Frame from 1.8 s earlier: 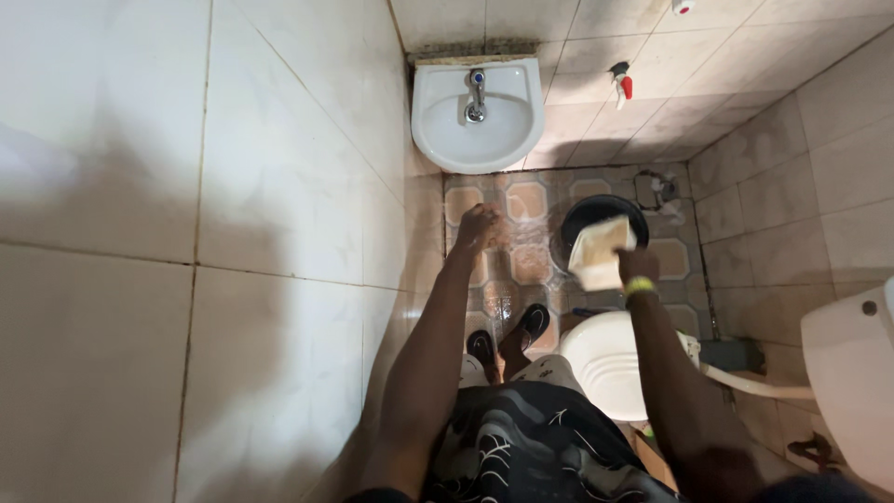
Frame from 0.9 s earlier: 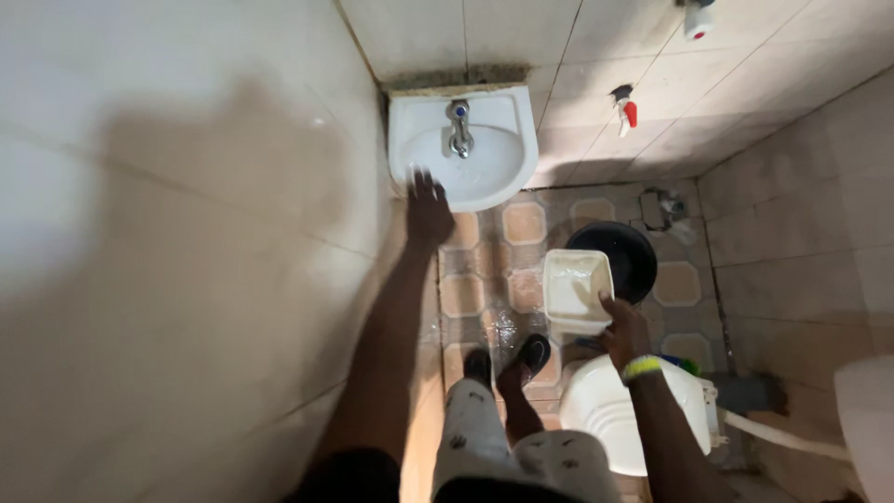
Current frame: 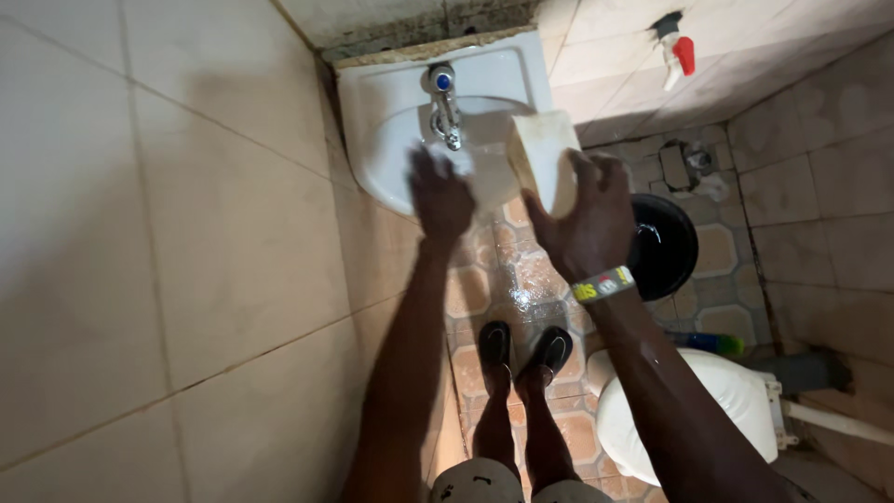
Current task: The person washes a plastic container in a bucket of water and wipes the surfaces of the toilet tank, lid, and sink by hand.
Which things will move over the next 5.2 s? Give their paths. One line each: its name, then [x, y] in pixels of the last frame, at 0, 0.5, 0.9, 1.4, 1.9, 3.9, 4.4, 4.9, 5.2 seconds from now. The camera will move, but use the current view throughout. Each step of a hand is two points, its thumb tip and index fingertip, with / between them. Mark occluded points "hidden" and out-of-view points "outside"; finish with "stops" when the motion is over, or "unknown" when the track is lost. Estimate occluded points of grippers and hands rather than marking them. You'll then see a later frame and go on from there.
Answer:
cream rectangular plastic container: [545, 161] [637, 285] [650, 316] [636, 298] [609, 305] [607, 322] [672, 252] [633, 355] [590, 218]
left hand: [468, 183]/[449, 164] [533, 244]/[518, 206] [570, 316]/[565, 290] [597, 325]/[597, 316] [592, 325]/[592, 318] [578, 287]/[567, 269] [586, 299]/[579, 282] [555, 299]/[544, 284] [524, 284]/[513, 273]
right hand: [535, 198]/[583, 157] [646, 292]/[676, 287] [661, 337]/[665, 322] [619, 316]/[653, 302] [612, 316]/[626, 305] [620, 340]/[618, 338] [667, 282]/[660, 265] [642, 352]/[655, 354] [573, 239]/[620, 220]

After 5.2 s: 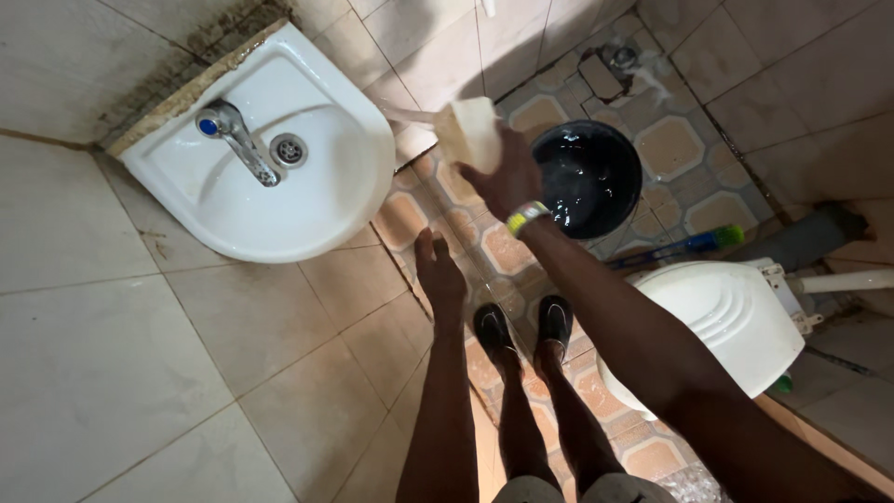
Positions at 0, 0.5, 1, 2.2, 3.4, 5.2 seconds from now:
cream rectangular plastic container: [469, 136] [562, 244] [589, 209] [561, 217] [595, 335] hidden
left hand: [438, 238]/[429, 229] [456, 243]/[453, 233] [517, 253]/[512, 241] [557, 225]/[554, 215] [456, 329]/[457, 306] unknown
right hand: [459, 168]/[504, 122] [581, 245]/[580, 239] [584, 225]/[608, 208] [572, 231]/[579, 220] [667, 352]/[646, 335] unknown

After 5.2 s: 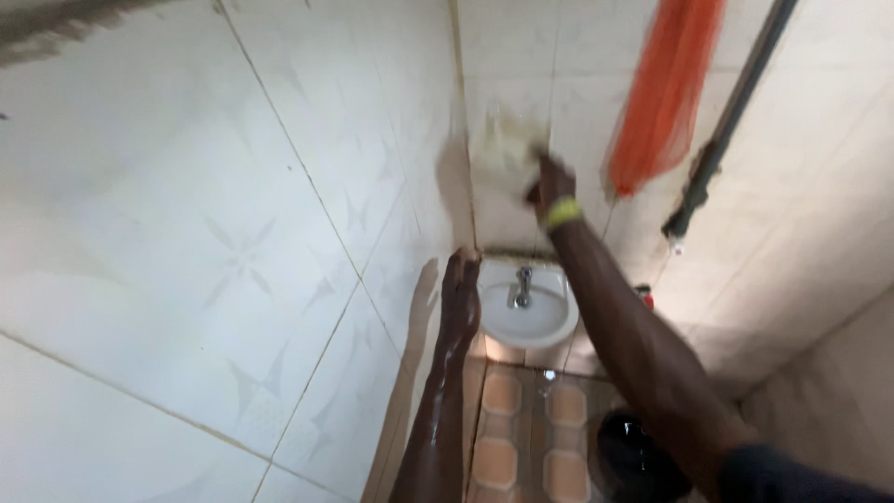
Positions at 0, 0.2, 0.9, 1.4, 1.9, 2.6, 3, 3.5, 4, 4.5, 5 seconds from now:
cream rectangular plastic container: [508, 151] [493, 67] [606, 387] [611, 444] [487, 148] [572, 380] [597, 418] [439, 197] [503, 406] [531, 450] outside
left hand: [471, 261]/[469, 249] [452, 273]/[448, 262] [495, 302]/[486, 289] [492, 319]/[483, 302] [433, 153]/[426, 141] [445, 284]/[435, 273] [455, 327]/[442, 309] [393, 232]/[373, 202] [423, 342]/[407, 324] [477, 419]/[465, 398] [516, 485]/[509, 470]
right hand: [542, 152]/[534, 160] [519, 55]/[513, 71] [630, 384]/[616, 386] [633, 435]/[631, 447] [522, 147]/[520, 157] [593, 370]/[590, 376] [607, 405]/[615, 423] [471, 202]/[474, 206] [520, 390]/[520, 400] [550, 461]/[559, 455] outside

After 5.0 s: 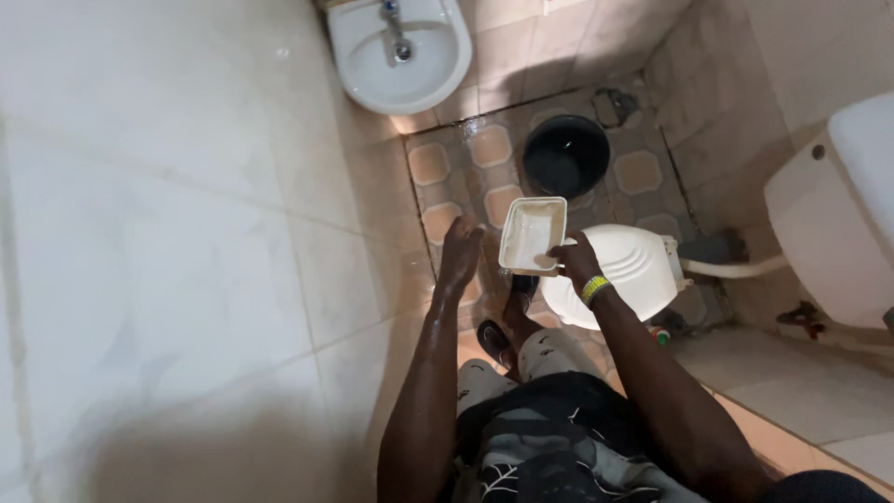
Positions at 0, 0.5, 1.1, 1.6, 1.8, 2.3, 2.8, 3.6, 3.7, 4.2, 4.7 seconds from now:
cream rectangular plastic container: [532, 235] [555, 215] [578, 213] [557, 215] [548, 215] [542, 221] [584, 229] [627, 207] [604, 197] [488, 137] [432, 118]
left hand: [480, 227]/[471, 214] [521, 219]/[519, 206] [556, 213]/[555, 207] [544, 216]/[542, 210] [541, 216]/[539, 211] [541, 215]/[540, 209] [585, 192]/[589, 185] [595, 170]/[599, 160] [565, 167]/[569, 155] [423, 134]/[427, 115] [358, 122]/[356, 108]
right hand: [552, 249]/[563, 231] [561, 228]/[582, 223] [572, 225]/[597, 223] [548, 223]/[574, 218] [538, 227]/[562, 222] [549, 238]/[549, 236] [598, 247]/[594, 249] [654, 226]/[644, 228] [633, 218]/[623, 222] [529, 143]/[519, 144] [472, 123]/[465, 118]

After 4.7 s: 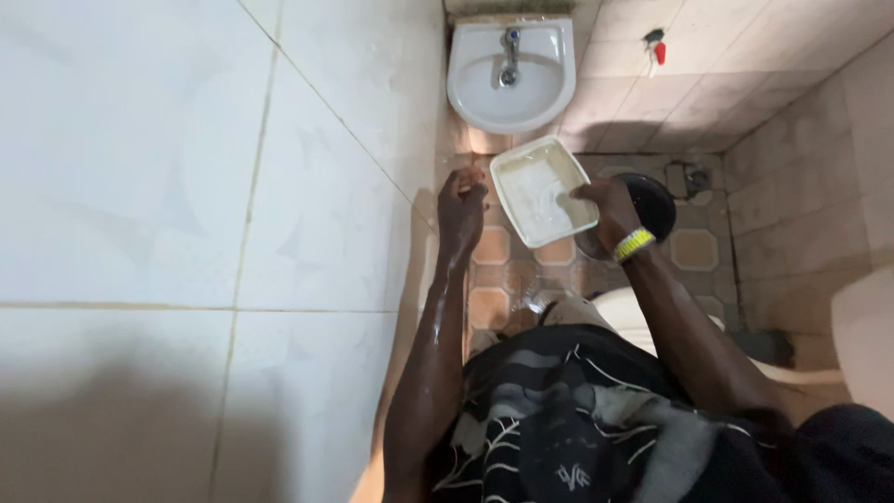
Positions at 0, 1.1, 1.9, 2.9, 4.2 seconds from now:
cream rectangular plastic container: [543, 191] [554, 220] [550, 233] [382, 120] [364, 105]
left hand: [481, 184]/[480, 171] [456, 197]/[454, 182] [428, 210]/[419, 192] [302, 222]/[285, 194] [350, 237]/[337, 213]
right hand: [580, 202]/[573, 196] [587, 215]/[584, 220] [585, 226]/[579, 230] [432, 109]/[433, 117] [422, 118]/[426, 104]

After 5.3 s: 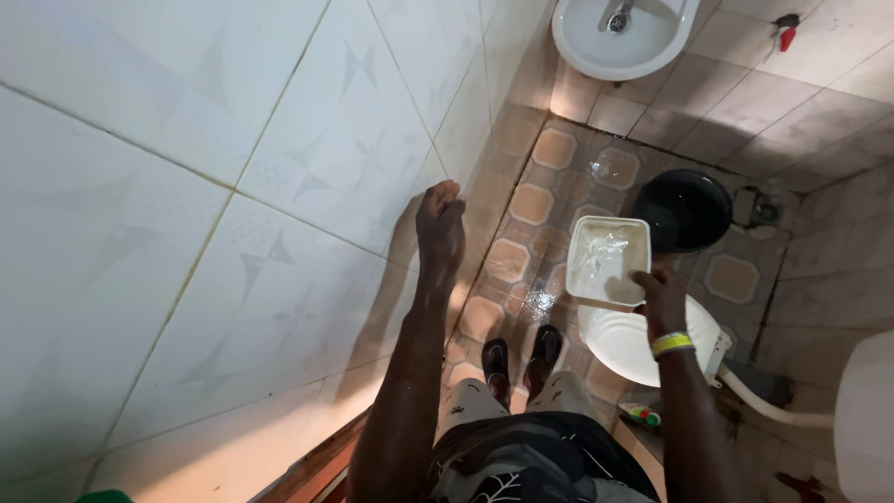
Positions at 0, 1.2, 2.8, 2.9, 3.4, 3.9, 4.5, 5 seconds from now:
cream rectangular plastic container: [609, 261] [554, 279] [515, 252] [544, 293] [540, 320] [516, 325] [554, 349] [570, 346]
left hand: [458, 200]/[453, 184] [375, 266]/[361, 239] [313, 308]/[310, 251] [356, 318]/[345, 264] [393, 284]/[402, 246] [400, 320]/[393, 313] [438, 334]/[433, 320] [489, 314]/[490, 302]
right hand: [635, 273]/[634, 269] [593, 255]/[578, 259] [559, 230]/[543, 228] [577, 268]/[568, 266] [539, 305]/[561, 291] [527, 315]/[545, 309] [565, 364]/[585, 355] [569, 357]/[599, 363]

